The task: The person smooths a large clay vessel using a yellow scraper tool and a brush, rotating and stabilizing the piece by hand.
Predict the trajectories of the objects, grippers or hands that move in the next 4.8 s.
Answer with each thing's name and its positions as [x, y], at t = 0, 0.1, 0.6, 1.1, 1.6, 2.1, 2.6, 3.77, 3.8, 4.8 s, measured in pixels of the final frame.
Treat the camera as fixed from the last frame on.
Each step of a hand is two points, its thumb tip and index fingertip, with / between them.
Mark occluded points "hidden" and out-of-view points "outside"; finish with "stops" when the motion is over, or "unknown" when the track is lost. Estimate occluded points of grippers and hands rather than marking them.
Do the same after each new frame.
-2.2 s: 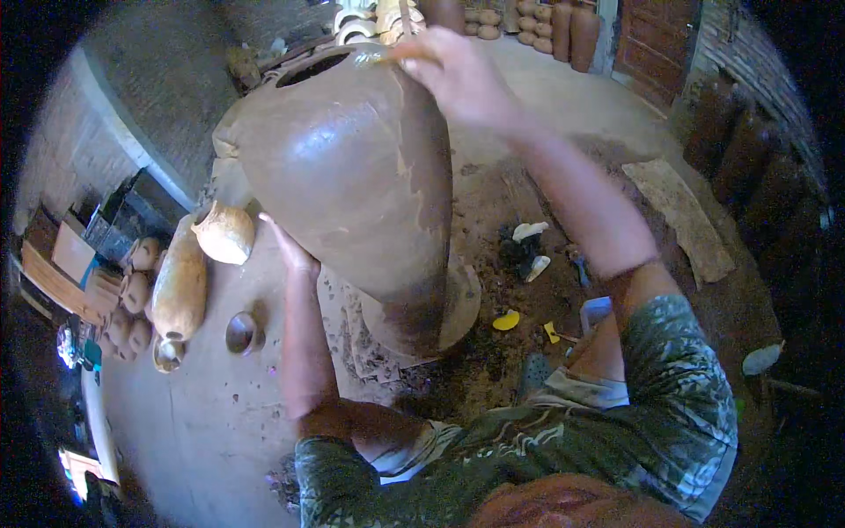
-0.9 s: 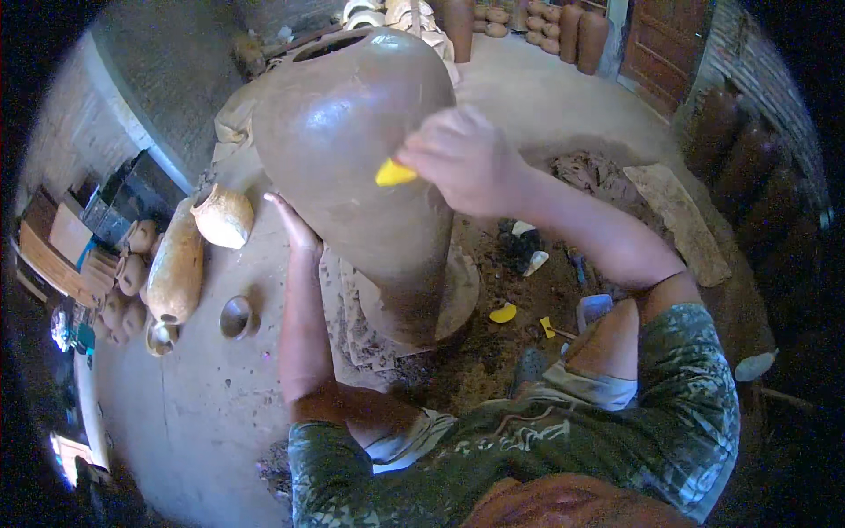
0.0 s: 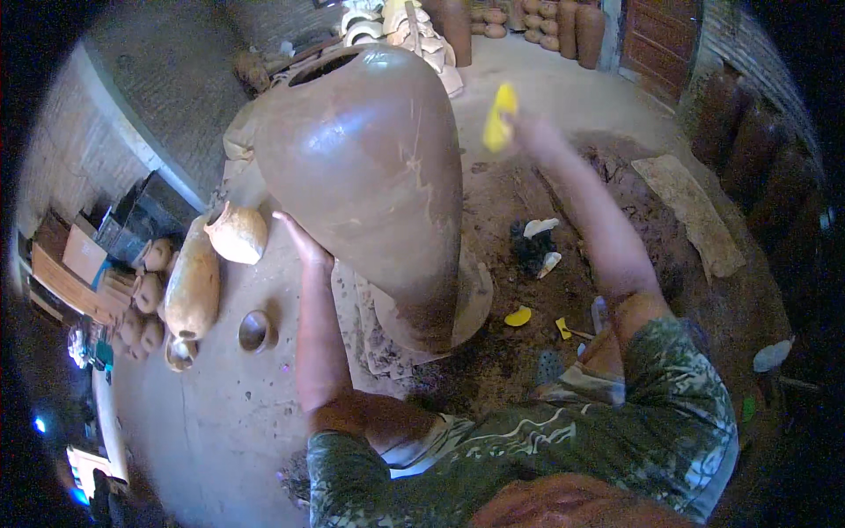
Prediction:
large brown clay vessel: [372, 185] [369, 185] [369, 183] [358, 195] [358, 195] [353, 191] [350, 191] [348, 188] [349, 188] [356, 186]
yellow plastic scraper: [500, 117] [499, 137] [356, 35] [317, 58] [358, 132] [379, 112] [408, 78] [403, 146] [411, 161] [475, 226]
right hand: [500, 123]/[498, 124] [502, 128]/[509, 126] [367, 33]/[366, 28] [349, 57]/[337, 48] [385, 139]/[369, 130] [409, 132]/[394, 112] [421, 100]/[419, 81] [426, 145]/[417, 132] [430, 158]/[423, 146] [472, 234]/[474, 229]

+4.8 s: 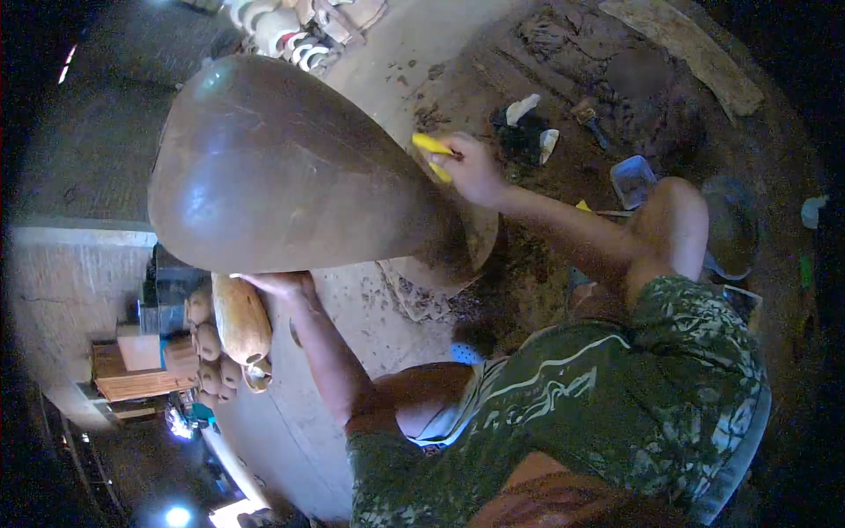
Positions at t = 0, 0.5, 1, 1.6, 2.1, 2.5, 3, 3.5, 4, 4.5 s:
yellow plastic scraper: [432, 152] [344, 126] [380, 137] [397, 158] [420, 61] [264, 35] [373, 173] [361, 200] [374, 143] [406, 145]
left hand: [230, 261]/[240, 219] [233, 246]/[242, 219] [232, 244]/[235, 220] [227, 246]/[234, 220] [220, 258]/[233, 220] [223, 255]/[233, 220] [215, 269]/[222, 228] [221, 255]/[233, 217] [229, 249]/[238, 223] unknown
right hand: [432, 162]/[433, 156] [334, 121]/[342, 113] [367, 129]/[374, 127] [387, 148]/[389, 151] [414, 55]/[414, 45] [280, 37]/[270, 28] [395, 156]/[374, 154] [386, 197]/[368, 195] [363, 137]/[362, 136] [395, 130]/[392, 135]

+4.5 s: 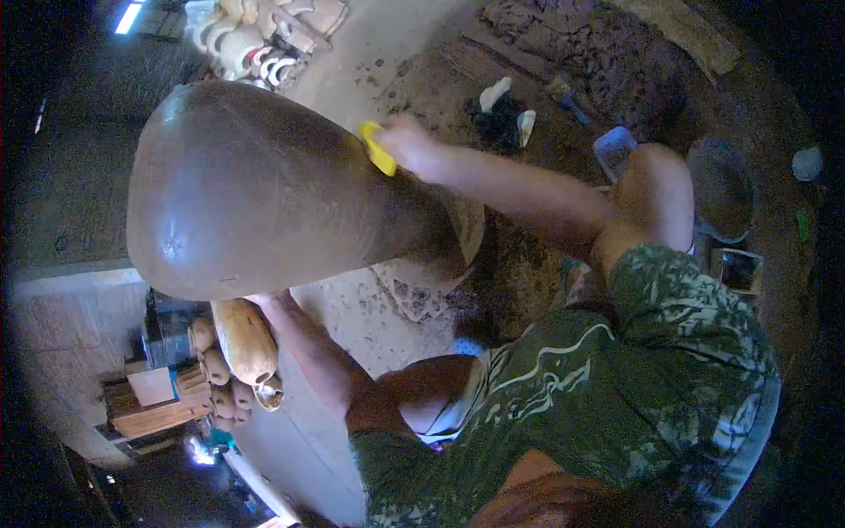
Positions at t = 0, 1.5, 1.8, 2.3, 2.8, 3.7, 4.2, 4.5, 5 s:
large brown clay vessel: hidden [253, 216] [251, 220] [256, 213] [264, 208] [249, 239] [247, 242] stops
yellow plastic scraper: [378, 148] [213, 100] [158, 135] [143, 117] [145, 112] [208, 230] [222, 232] [186, 76] [314, 240]
right hand: [363, 135]/[362, 140] [234, 98]/[219, 98] [175, 122]/[159, 122] [147, 106]/[140, 105] [152, 98]/[141, 100] [212, 207]/[196, 220] [214, 192]/[194, 205] [194, 72]/[183, 68] [333, 218]/[313, 227]

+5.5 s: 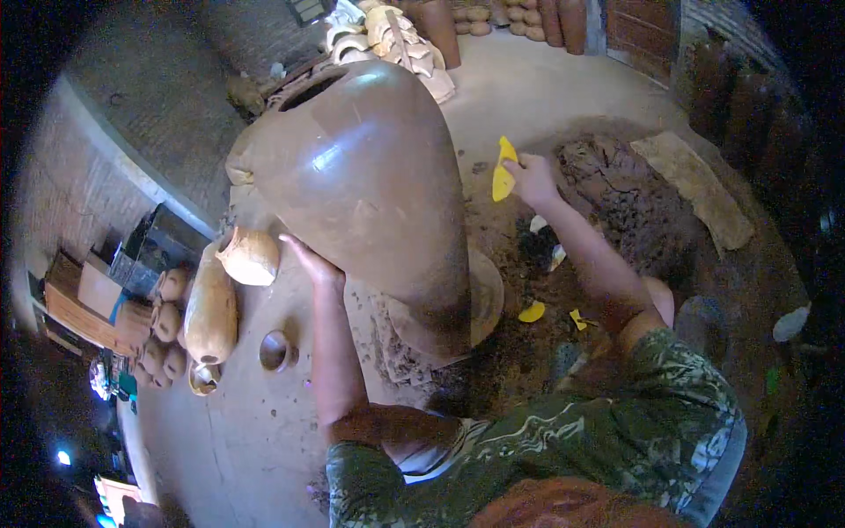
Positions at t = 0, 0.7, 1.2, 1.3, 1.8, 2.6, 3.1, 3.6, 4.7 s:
large brown clay vessel: [370, 198] [368, 205] [368, 210] [368, 206] [389, 197] [407, 189] [418, 185] [395, 199] [375, 195]
yellow plastic scraper: [504, 169] [325, 94] [357, 87] [352, 161] [426, 75] [476, 251] [489, 239] [430, 78] [420, 262]
left hand: [277, 235]/[297, 207] [277, 241]/[298, 212] [271, 244]/[295, 214] [270, 243]/[294, 214] [211, 73]/[224, 74] [302, 54]/[316, 85] [330, 48]/[345, 79] [314, 61]/[338, 90] [319, 47]/[341, 73]
right hand: [501, 160]/[501, 159] [346, 100]/[336, 92] [375, 92]/[362, 80] [388, 167]/[368, 153] [441, 87]/[430, 69] [478, 231]/[478, 232] [488, 229]/[484, 231] [444, 90]/[434, 80] [444, 251]/[429, 245]

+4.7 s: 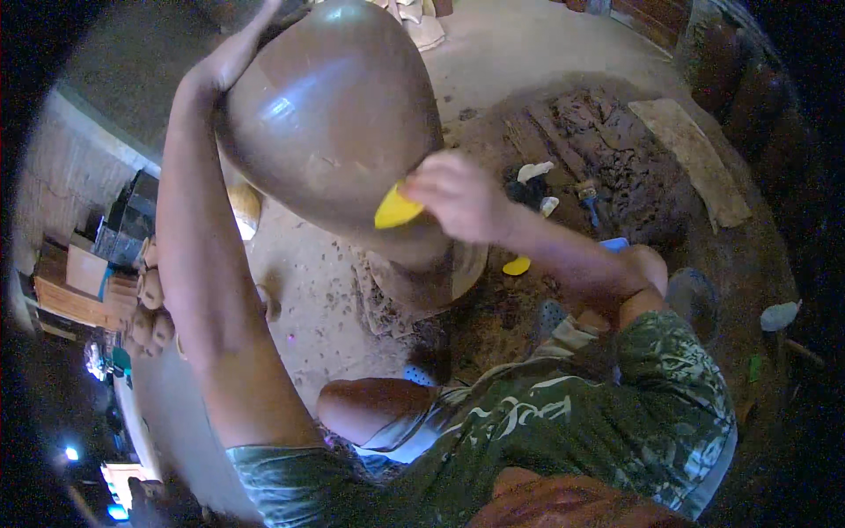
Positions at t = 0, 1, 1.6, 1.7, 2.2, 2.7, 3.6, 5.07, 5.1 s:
large brown clay vessel: [346, 135] [361, 138] [376, 131] [370, 134] [369, 133] [379, 127] [371, 122] [352, 148] [352, 148]
yellow plastic scraper: [399, 207] [407, 97] [443, 152] [425, 114] [443, 178] [458, 198] [415, 213] [461, 172] [465, 172]
left hand: outside/[315, 9] outside/[304, 31] outside/[304, 36] outside/[296, 36] outside/[301, 37] outside/[317, 35] outside/[305, 27] [277, 5]/[292, 49] [274, 6]/[289, 51]
right hand: [427, 195]/[409, 189] [432, 115]/[419, 95] [438, 155]/[438, 156] [416, 135]/[421, 134] [442, 179]/[437, 182] [460, 190]/[456, 193] [435, 221]/[422, 209] [467, 200]/[461, 190] [472, 189]/[470, 180]

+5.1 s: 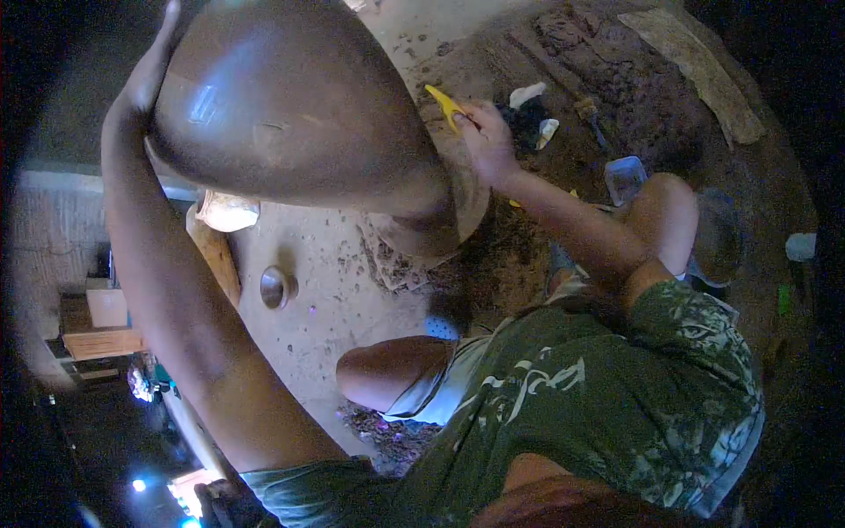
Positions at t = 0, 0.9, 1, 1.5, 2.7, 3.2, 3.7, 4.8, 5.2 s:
large brown clay vessel: [298, 114] [315, 102] [309, 109] [307, 98] hidden hidden hidden [300, 107] [304, 99]
yellow plastic scraper: [446, 106] [397, 84] [345, 60] [380, 73] [262, 18] outside outside [342, 57] [429, 115]
left hand: [178, 9]/[216, 39] outside/[235, 21] [187, 0]/[230, 35] outside/[226, 28] unknown
right hand: [457, 122]/[453, 112] [393, 80]/[393, 81] [346, 57]/[353, 61] [375, 63]/[384, 69] [300, 17]/[290, 6] outside [366, 11]/outside [334, 45]/[344, 43] [423, 99]/[422, 99]

